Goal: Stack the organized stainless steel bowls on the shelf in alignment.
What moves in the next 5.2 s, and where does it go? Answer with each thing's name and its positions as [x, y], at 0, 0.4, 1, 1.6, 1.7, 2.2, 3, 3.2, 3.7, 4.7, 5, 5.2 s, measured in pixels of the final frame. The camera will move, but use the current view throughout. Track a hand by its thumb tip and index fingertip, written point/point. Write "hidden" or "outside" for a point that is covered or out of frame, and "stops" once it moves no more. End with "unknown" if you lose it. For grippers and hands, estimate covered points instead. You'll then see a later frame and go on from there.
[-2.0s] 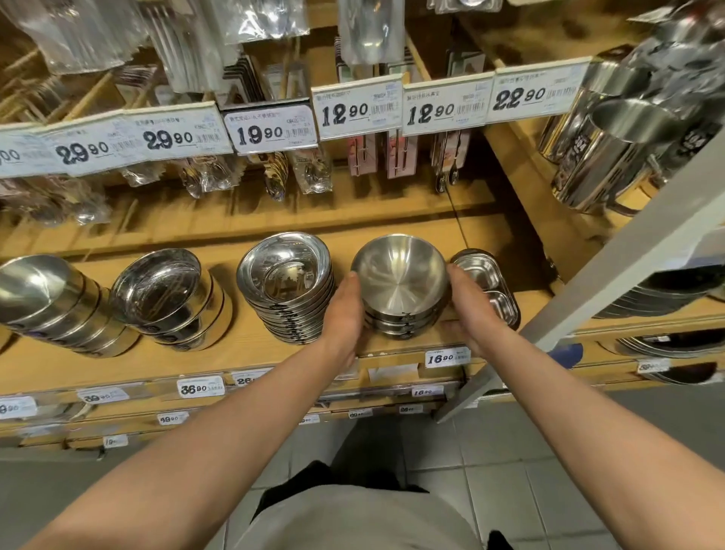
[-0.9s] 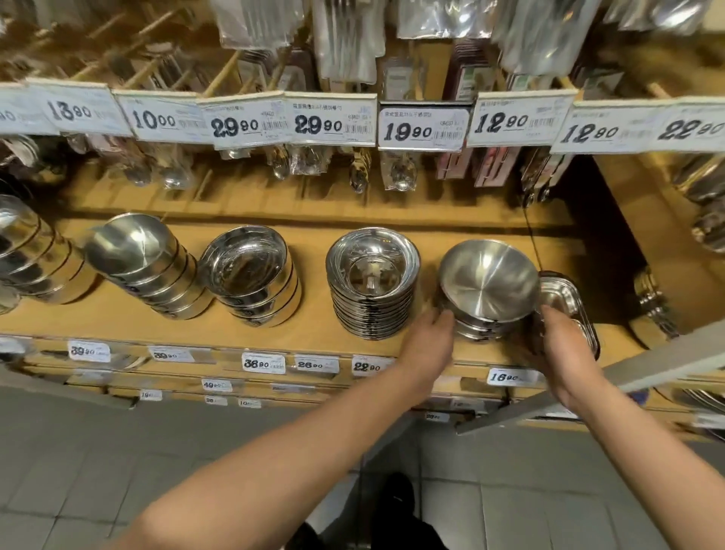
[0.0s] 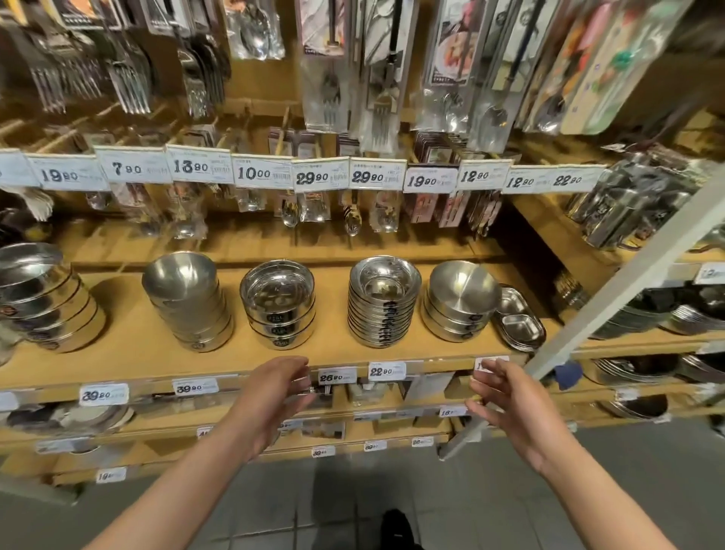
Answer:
stack of wide brushed steel bowls: [460, 298] [460, 298] [465, 297] [472, 303] [481, 309] [397, 380] [99, 375] [107, 364] [121, 344] [125, 339] stops
left hand: [303, 362]/[311, 364] [359, 360]/[366, 364] [435, 294]/[434, 299] [433, 290]/[449, 293] [440, 292]/[452, 293] [345, 362]/[370, 370] [4, 356]/[48, 361] [21, 343]/[56, 343] [52, 327]/[86, 330] [192, 397]/[197, 405] [306, 375]/[317, 379] [333, 348]/[338, 354]
right hand: [492, 361]/[476, 363] [498, 344]/[486, 345] [497, 286]/[483, 286] [509, 280]/[490, 279] [518, 283]/[495, 284] [436, 354]/[415, 357] [133, 334]/[118, 348] [142, 329]/[133, 339] [138, 326]/[119, 325] [333, 386]/[317, 385] [450, 424]/[426, 424] [455, 384]/[434, 385]

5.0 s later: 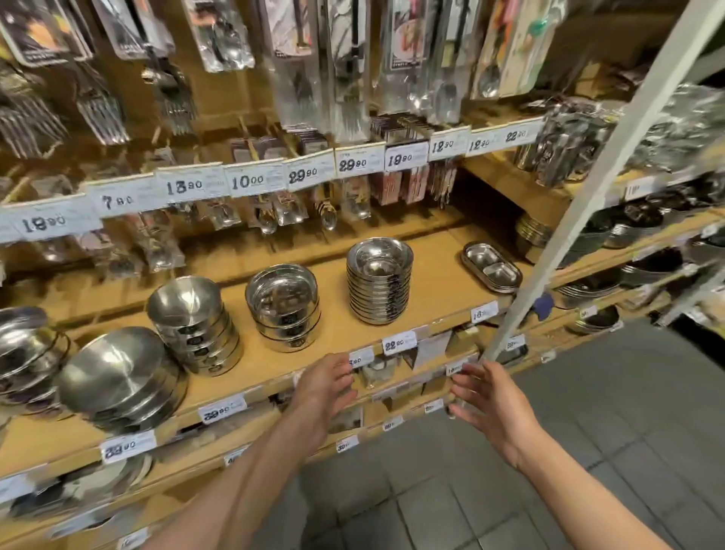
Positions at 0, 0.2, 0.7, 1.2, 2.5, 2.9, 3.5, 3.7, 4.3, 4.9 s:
stack of many thin rimmed steel bowls: [378, 279] [378, 279] [378, 279] [400, 270] [438, 259] stops
stack of small brushed steel bowls: [194, 323] [194, 323] [194, 323] [194, 323] [194, 323] [194, 323] [194, 323] [194, 323] [194, 323] [211, 322]
left hand: [342, 358]/[352, 360] [356, 329]/[362, 334] [343, 280]/[363, 277] [374, 269]/[392, 264] [368, 300]/[379, 300] [211, 391]/[225, 384] [176, 368]/[178, 363] [181, 355]/[177, 352] [192, 347]/[192, 347] [174, 340]/[196, 326]
right hand: [478, 362]/[458, 369] [470, 329]/[453, 336] [417, 260]/[403, 263] [433, 241]/[420, 244] [446, 270]/[436, 280] [333, 319]/[323, 330] [262, 336]/[261, 333] [243, 327]/[243, 320] [228, 314]/[225, 306] [236, 312]/[227, 303]

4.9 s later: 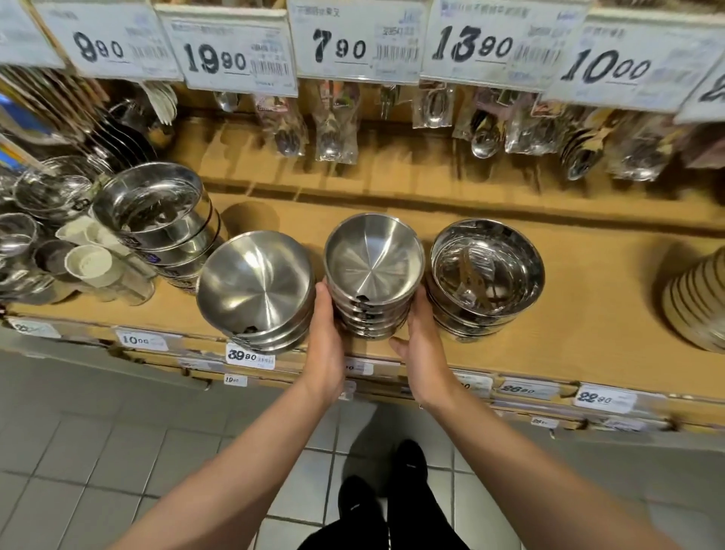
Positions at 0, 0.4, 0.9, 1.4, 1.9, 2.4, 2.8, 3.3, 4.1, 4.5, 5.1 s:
stack of small brushed steel bowls: [374, 272] [371, 284] [440, 336] [626, 352] [628, 251] [604, 242] [601, 245] [623, 245] [619, 251] stops
left hand: [326, 281]/[352, 265] [324, 287]/[353, 271] [384, 338]/[420, 327] [578, 347]/[622, 342] [606, 249]/[624, 247] [585, 245]/[636, 235] [581, 252]/[613, 244] [617, 232]/[636, 235] [592, 307]/[577, 291] [434, 333]/[445, 323] [214, 345]/[236, 337]
right hand: [415, 280]/[403, 257] [414, 291]/[398, 267] [494, 357]/[469, 324] [709, 383]/[656, 345] [684, 257]/[678, 247] [645, 250]/[649, 246] [655, 250]/[652, 247] [696, 236]/[659, 227] [676, 311]/[653, 301] [611, 324]/[575, 314] [414, 363]/[400, 340]

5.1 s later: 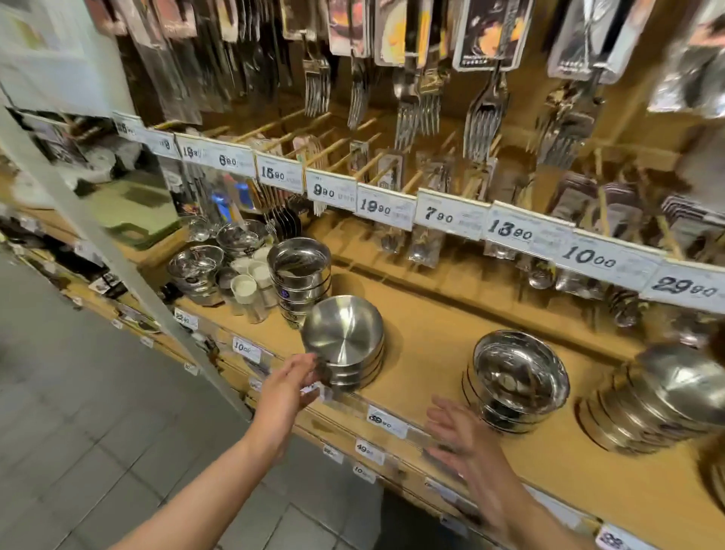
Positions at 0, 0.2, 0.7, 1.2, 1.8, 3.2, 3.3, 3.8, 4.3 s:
short stack of polished steel bowls: [515, 380] [515, 380] [515, 380] [515, 380] [450, 322] [425, 295] stops
left hand: [310, 357]/[323, 358] [289, 348]/[299, 349] [346, 376]/[351, 372] [474, 354]/[481, 360] [414, 310]/[442, 310] [287, 344]/[299, 345] [275, 339]/[285, 338] [253, 306]/[266, 306] [271, 267]/[291, 274]
right hand: [441, 422]/[434, 404] [421, 391]/[408, 392] [465, 411]/[450, 412] [576, 404]/[566, 395] [489, 320]/[472, 314] [396, 332]/[385, 332] [378, 331]/[370, 330] [304, 330]/[295, 332] [289, 302]/[312, 294]

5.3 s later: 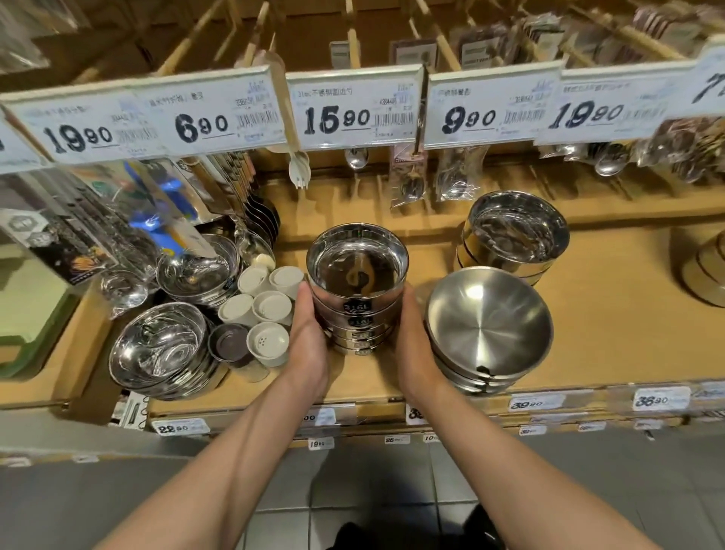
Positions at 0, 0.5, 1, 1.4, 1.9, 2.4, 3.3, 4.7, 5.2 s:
stack of wide brushed steel bowls: [488, 329] [488, 329] [488, 329] [488, 329] [488, 329] [488, 329] [488, 329] [407, 316] [386, 308]
tall stack of polished labeled steel bowls: [357, 285] [356, 298] [393, 304] [525, 334] outside [702, 252] [636, 239] stops
left hand: [310, 278]/[342, 280] [309, 297]/[343, 296] [327, 288]/[373, 325] [427, 299]/[489, 299] [669, 269]/[722, 276] [628, 244]/[677, 243] [598, 245]/[656, 242] [366, 306]/[382, 307] [340, 305]/[361, 292]
right hand: [399, 281]/[372, 275] [403, 286]/[375, 278] [458, 294]/[408, 296] [622, 341]/[567, 324] outside outside/[702, 254] [672, 262]/[632, 261] [457, 304]/[438, 304] [438, 296]/[417, 292]

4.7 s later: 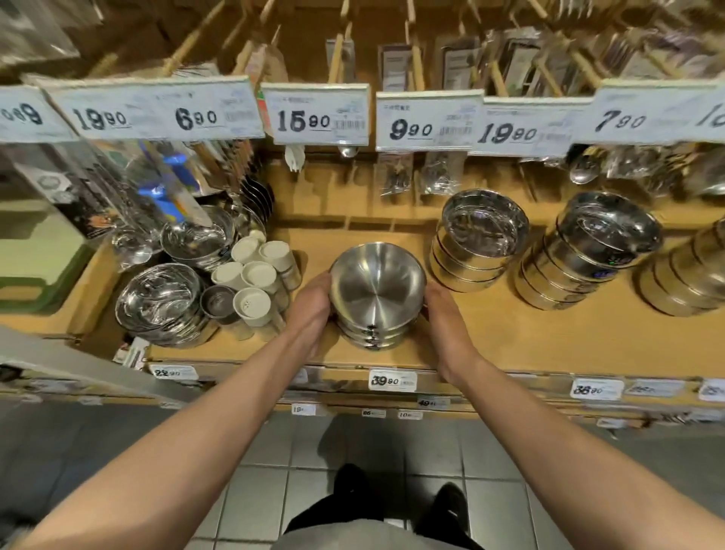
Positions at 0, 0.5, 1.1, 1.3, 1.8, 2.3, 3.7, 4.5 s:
stack of wide brushed steel bowls: [377, 294] [360, 285] [395, 302] [427, 306] [433, 309] [433, 309] [433, 309] [441, 297]
short stack of polished steel bowls: [479, 238] [479, 238] [479, 238] [479, 238] [479, 238] [440, 220] [332, 254] [340, 255]
left hand: [339, 281]/[353, 283] [318, 278]/[337, 269] [353, 290]/[366, 277] [388, 296]/[401, 280] [426, 214]/[433, 221] [401, 200]/[417, 218] [302, 269]/[319, 271] [411, 279]/[421, 281]
right hand: [419, 287]/[405, 285] [403, 278]/[388, 273] [441, 295]/[420, 282] [477, 297]/[455, 284] [524, 243]/[498, 234] [482, 220]/[457, 230] [420, 212]/[411, 227] [491, 284]/[467, 285]

